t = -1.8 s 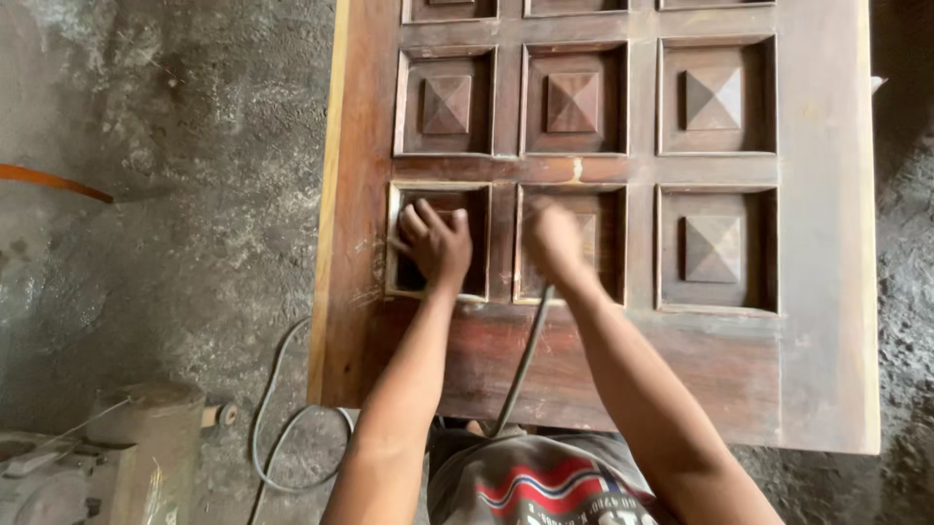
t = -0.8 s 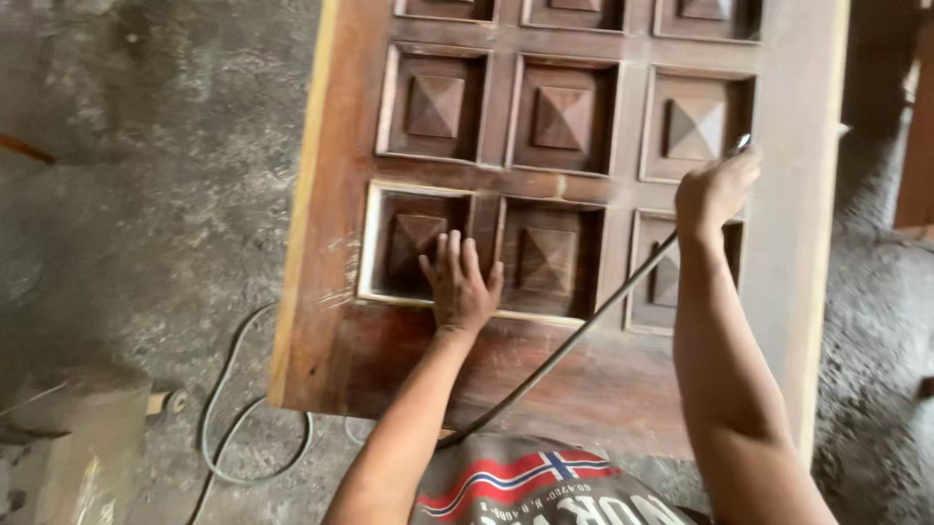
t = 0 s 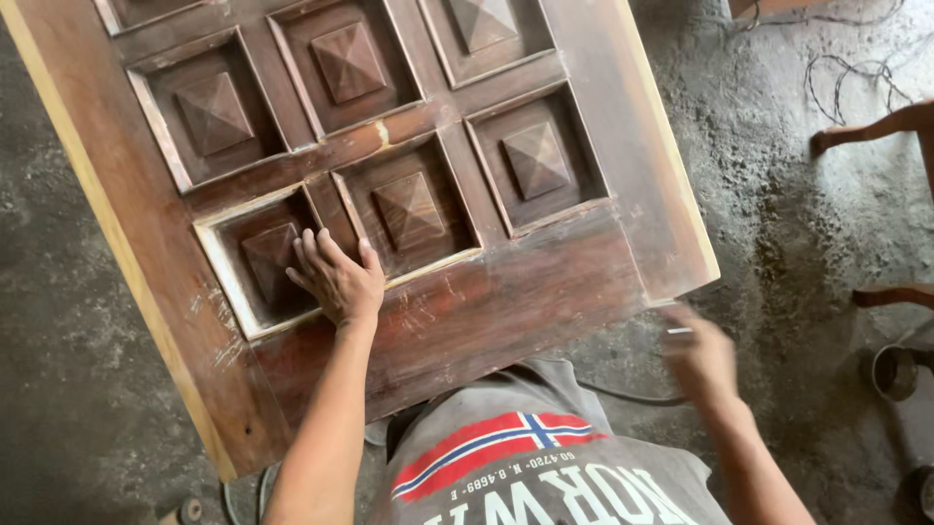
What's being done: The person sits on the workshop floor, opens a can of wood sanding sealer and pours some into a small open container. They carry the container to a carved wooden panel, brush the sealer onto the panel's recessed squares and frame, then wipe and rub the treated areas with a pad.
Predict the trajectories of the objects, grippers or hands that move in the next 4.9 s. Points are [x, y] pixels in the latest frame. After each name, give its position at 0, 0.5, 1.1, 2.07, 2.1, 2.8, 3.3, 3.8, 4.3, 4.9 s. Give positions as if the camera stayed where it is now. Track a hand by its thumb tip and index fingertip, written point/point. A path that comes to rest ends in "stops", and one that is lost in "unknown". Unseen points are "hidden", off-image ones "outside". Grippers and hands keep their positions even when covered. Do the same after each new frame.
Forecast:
grey air hose with metal nozzle: [630, 397] [558, 355] [556, 334] [504, 405] [504, 407] outside outside outside outside outside
left hand: [365, 241]/[321, 228] [361, 234]/[314, 217] [364, 242]/[317, 228] [345, 338]/[295, 323] [347, 353]/[297, 338] outside outside outside outside outside
right hand: [650, 343]/[627, 324] [484, 96]/[466, 76] [499, 63]/[485, 52] [448, 317]/[425, 314] [454, 325]/[430, 321] [387, 460]/[416, 427] outside outside outside outside

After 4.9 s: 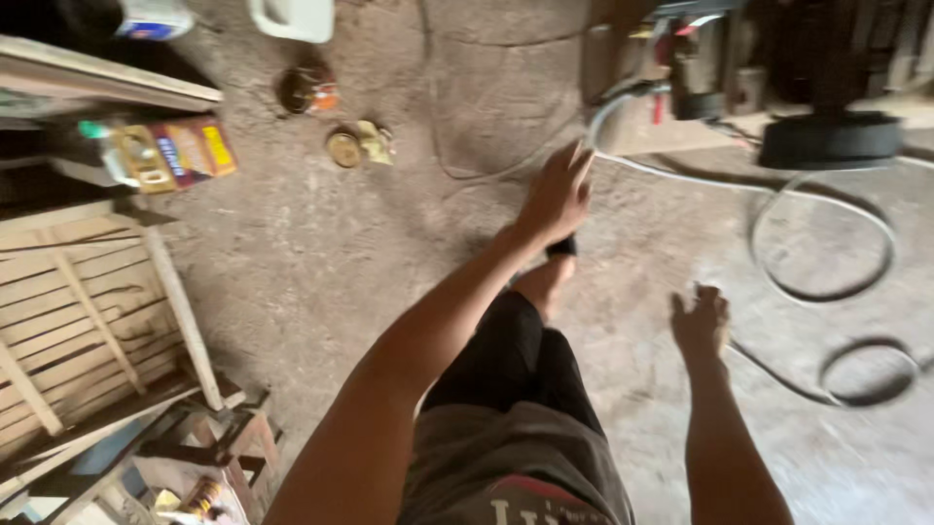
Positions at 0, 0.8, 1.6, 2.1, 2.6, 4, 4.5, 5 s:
grey air hose with metal nozzle: [795, 386] [854, 205] stops
open orange can of sealer: [306, 89] [306, 89] [306, 89] [311, 96] [297, 117] outside outside outside
yellow-handled paintbrush: [312, 92] [312, 92] [342, 92] [327, 96] [327, 130] outside outside outside
left hand: [590, 176]/[597, 135] [397, 242]/[388, 223] [385, 246]/[381, 230] [339, 125]/[273, 68] [329, 128]/[260, 65] outside outside outside
right hand: [654, 277]/[697, 266] [430, 214]/[438, 186] [330, 78]/[336, 83] [303, 92]/[303, 79] [302, 119]/[312, 115] outside outside outside

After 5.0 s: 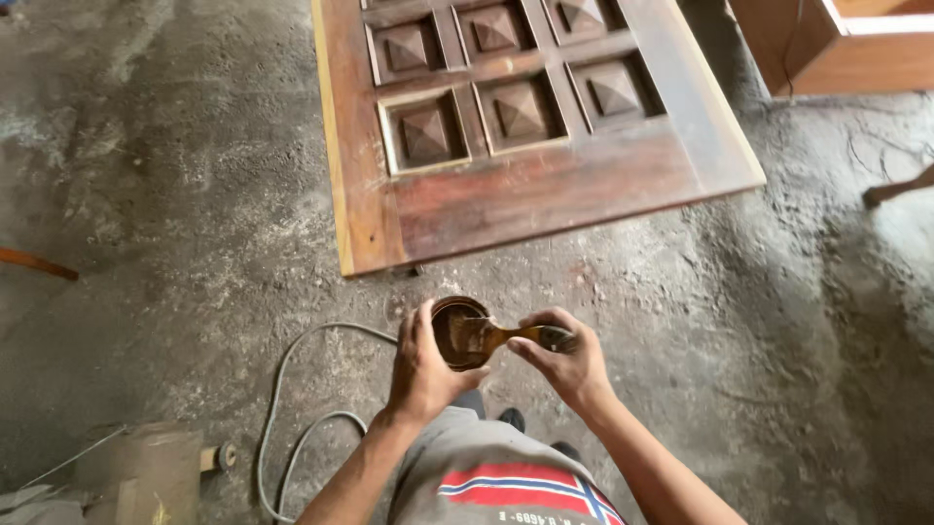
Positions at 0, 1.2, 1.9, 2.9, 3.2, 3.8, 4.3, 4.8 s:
open orange can of sealer: [460, 332] [678, 139] [675, 136] [661, 122] stops
yellow-handled paintbrush: [511, 337] [735, 135] [752, 131] [726, 85] [494, 122] [423, 135] [420, 119] [445, 111]
left hand: [489, 368]/[428, 294] [693, 192]/[647, 124] [694, 186]/[640, 125] [520, 191]/[480, 157] [383, 211]/[339, 201] [384, 173]/[344, 173] stops
right hand: [513, 342]/[522, 329] [727, 137]/[727, 133] [754, 128]/[753, 127] [736, 82]/[742, 92] [490, 126]/[491, 125] [418, 137]/[419, 138] [430, 122]/[420, 119] [434, 115]/[423, 112]

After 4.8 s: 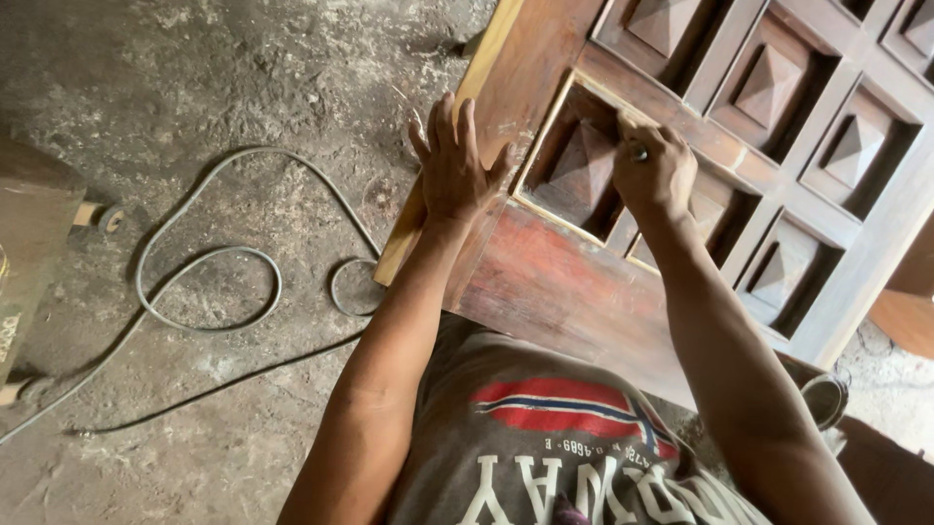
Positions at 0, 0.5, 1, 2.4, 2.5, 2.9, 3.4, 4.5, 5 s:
yellow-handled paintbrush: [633, 140] [611, 136] [653, 137] [618, 250] [586, 237] [539, 193] [556, 178] [603, 96] [544, 188]
left hand: [511, 145]/[464, 97] [508, 143]/[462, 99] [505, 138]/[462, 95] [494, 136]/[452, 97] [494, 137]/[452, 96] [487, 135]/[447, 95] stops
right hand: [617, 129]/[610, 113] [612, 131]/[613, 121] [658, 140]/[654, 135] [601, 245]/[606, 244] [587, 239]/[584, 239] [535, 192]/[536, 185] [565, 138]/[564, 148] [582, 101]/[592, 114] [539, 193]/[546, 193]

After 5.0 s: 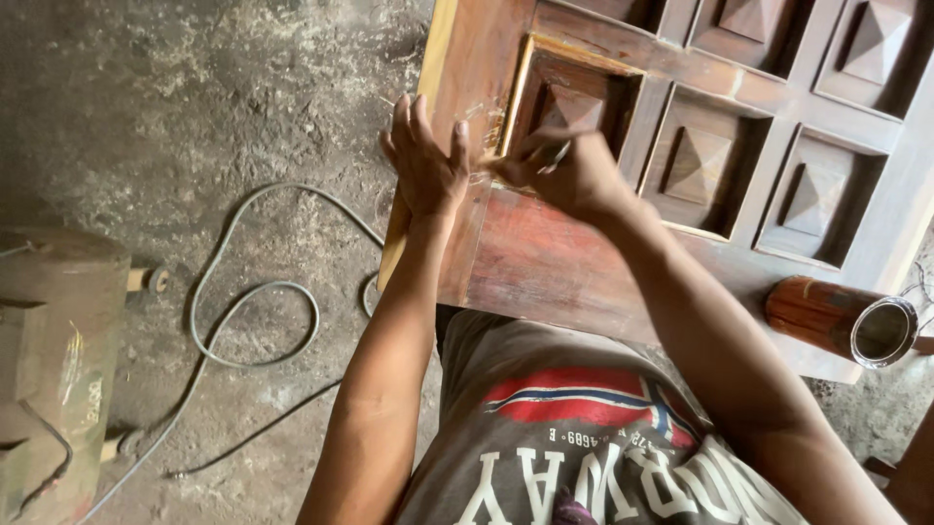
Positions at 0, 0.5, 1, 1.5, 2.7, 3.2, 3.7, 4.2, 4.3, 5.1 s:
yellow-handled paintbrush: [525, 165] [542, 217] [649, 225] [698, 203] [740, 236] [713, 167] [646, 192] [538, 135] [555, 92] [551, 60]
left hand: [459, 118]/[415, 91] [448, 130]/[405, 99] [437, 134]/[403, 105] [446, 150]/[412, 115] [499, 210]/[467, 169] [504, 203]/[470, 163] [489, 199]/[457, 160] [487, 185]/[451, 147] [491, 184]/[454, 144] [495, 183]/[460, 145]
right hand: [521, 171]/[529, 169] [553, 235]/[544, 225] [652, 213]/[648, 235] [699, 206]/[702, 216] [715, 229]/[710, 232] [701, 165]/[701, 163] [631, 192]/[632, 182] [526, 137]/[527, 142] [545, 87]/[543, 93] [552, 65]/[554, 62]

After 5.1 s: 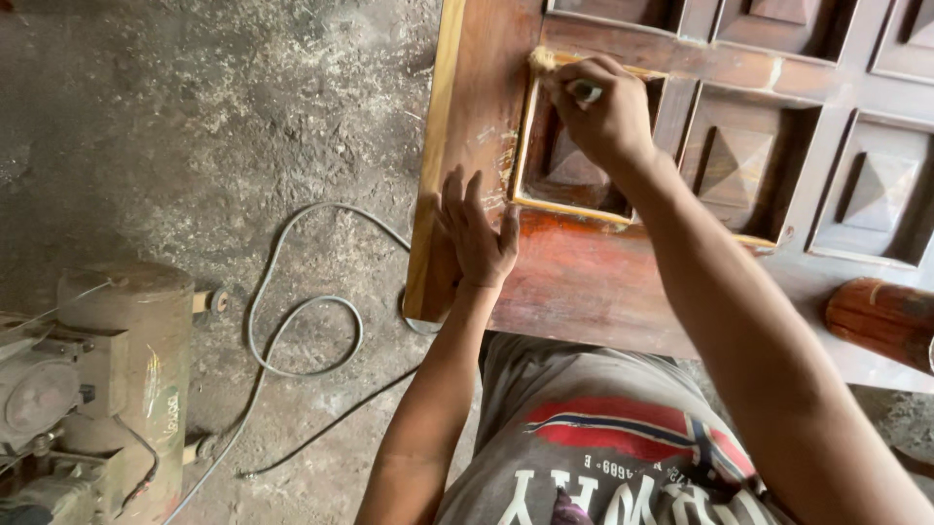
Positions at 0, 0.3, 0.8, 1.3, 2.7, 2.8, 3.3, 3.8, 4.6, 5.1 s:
open orange can of sealer: [883, 321] [883, 321] [883, 321] [883, 321] [883, 321] [883, 321] [883, 321] [883, 321] [883, 321] [869, 303]
yellow-handled paintbrush: [565, 77] [573, 100] [552, 175] [725, 259] [607, 179] [635, 173] [685, 221] [503, 261] outside outside
left hand: [516, 206]/[478, 171] [516, 204]/[477, 172] [510, 199]/[476, 169] [457, 218]/[455, 200] [450, 208]/[419, 184] [449, 208]/[420, 184] [448, 209]/[420, 187] [433, 212]/[421, 196] [724, 312]/[756, 249] [861, 361]/outside
right hand: [567, 83]/[568, 79] [566, 100]/[567, 92] [555, 180]/[548, 173] [714, 263]/[722, 253] [629, 170]/[613, 170] [622, 182]/[619, 181] [668, 215]/[669, 224] [509, 271]/[490, 252] outside outside

